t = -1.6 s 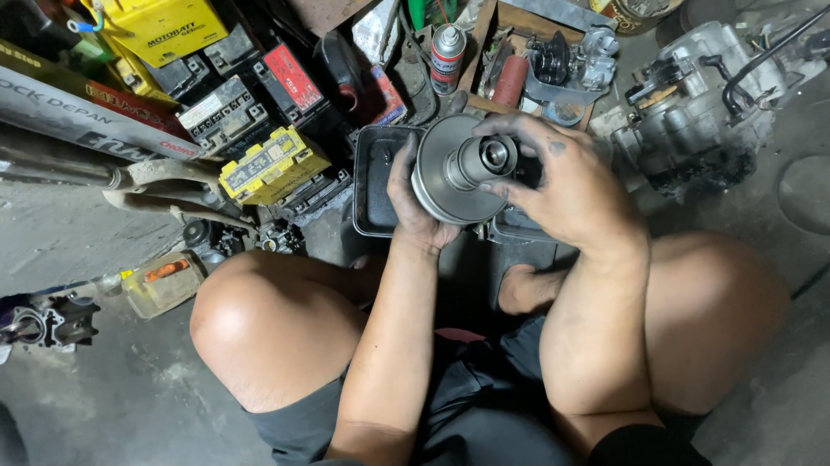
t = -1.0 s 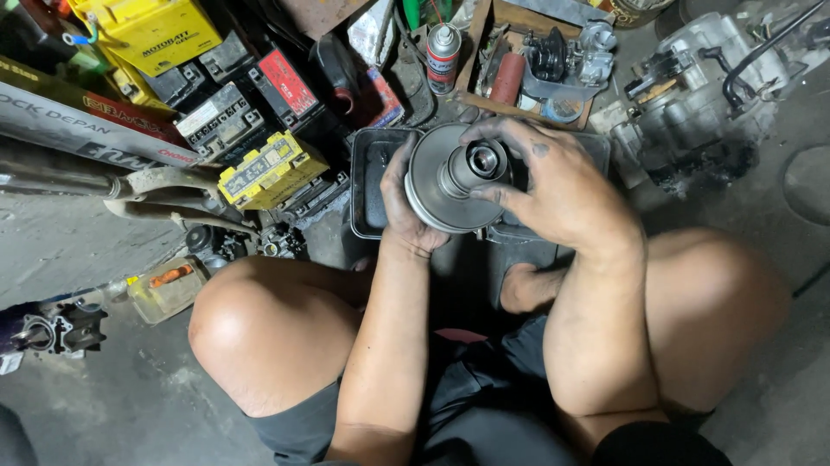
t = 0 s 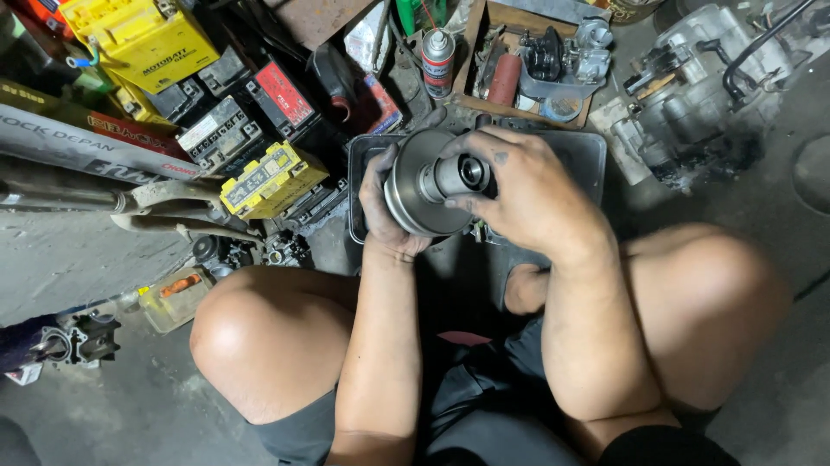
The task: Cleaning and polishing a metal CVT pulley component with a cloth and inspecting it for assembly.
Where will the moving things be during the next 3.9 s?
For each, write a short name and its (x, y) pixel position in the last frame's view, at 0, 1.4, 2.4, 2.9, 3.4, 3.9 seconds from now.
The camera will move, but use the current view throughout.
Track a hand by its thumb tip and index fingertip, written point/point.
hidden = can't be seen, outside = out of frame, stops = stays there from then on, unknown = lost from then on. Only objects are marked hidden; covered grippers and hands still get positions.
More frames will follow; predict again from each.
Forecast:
round steel CVT pulley with shaft: (429, 183) (432, 176) (439, 174) (446, 174) (451, 178) (429, 178)
silver flanged metal sleeve: (462, 175) (475, 167) (487, 169) (491, 173) (498, 175) (592, 163)
left hand: (388, 151)/(433, 142) (396, 156)/(432, 142) (427, 179)/(437, 93) (437, 174)/(448, 111) (437, 171)/(467, 129) (391, 162)/(426, 110)
right hand: (455, 206)/(456, 155) (477, 200)/(470, 149) (464, 204)/(477, 147) (491, 213)/(471, 154) (478, 216)/(478, 142) (546, 204)/(566, 136)

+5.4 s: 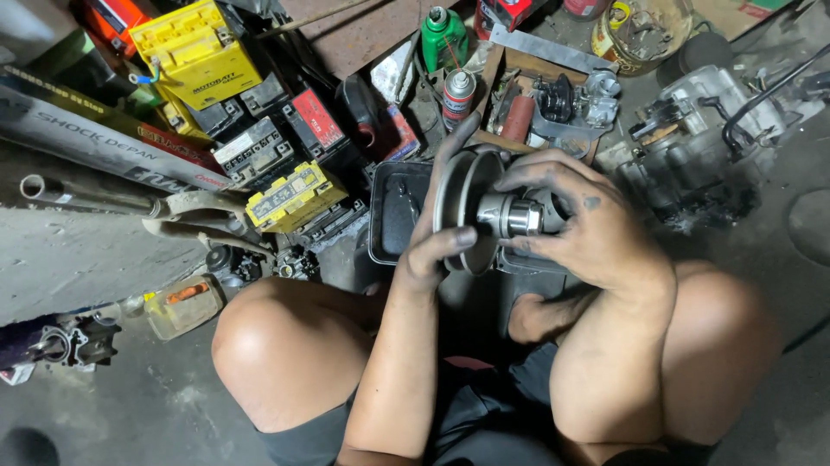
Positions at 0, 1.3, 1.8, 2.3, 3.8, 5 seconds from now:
round steel CVT pulley with shaft: (471, 212) (454, 209) (446, 203) (447, 203) (452, 209) (456, 210)
silver flanged metal sleeve: (550, 211) (520, 204) (540, 180) (538, 159) (491, 201) (504, 193)
left hand: (465, 246)/(473, 122) (422, 177)/(464, 171) (385, 185)/(447, 142) (395, 189)/(448, 138) (417, 197)/(461, 171) (460, 206)/(443, 124)
right hand: (513, 245)/(507, 187) (495, 231)/(467, 181) (509, 190)/(517, 152) (589, 137)/(525, 127) (496, 238)/(487, 192) (488, 217)/(492, 176)

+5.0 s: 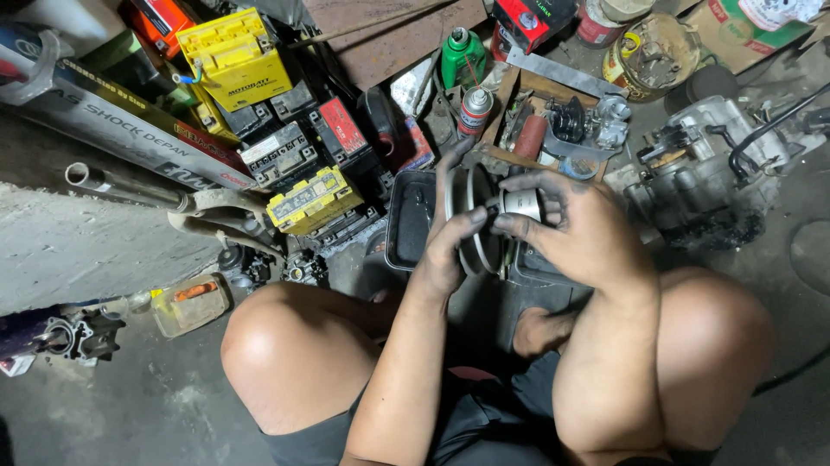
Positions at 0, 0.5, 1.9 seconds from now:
silver flanged metal sleeve: (520, 206) (506, 214) (490, 213)
left hand: (481, 214)/(466, 138) (450, 196)/(466, 150) (451, 204)/(459, 146)
right hand: (504, 228)/(509, 189) (486, 248)/(492, 191) (491, 241)/(488, 194)

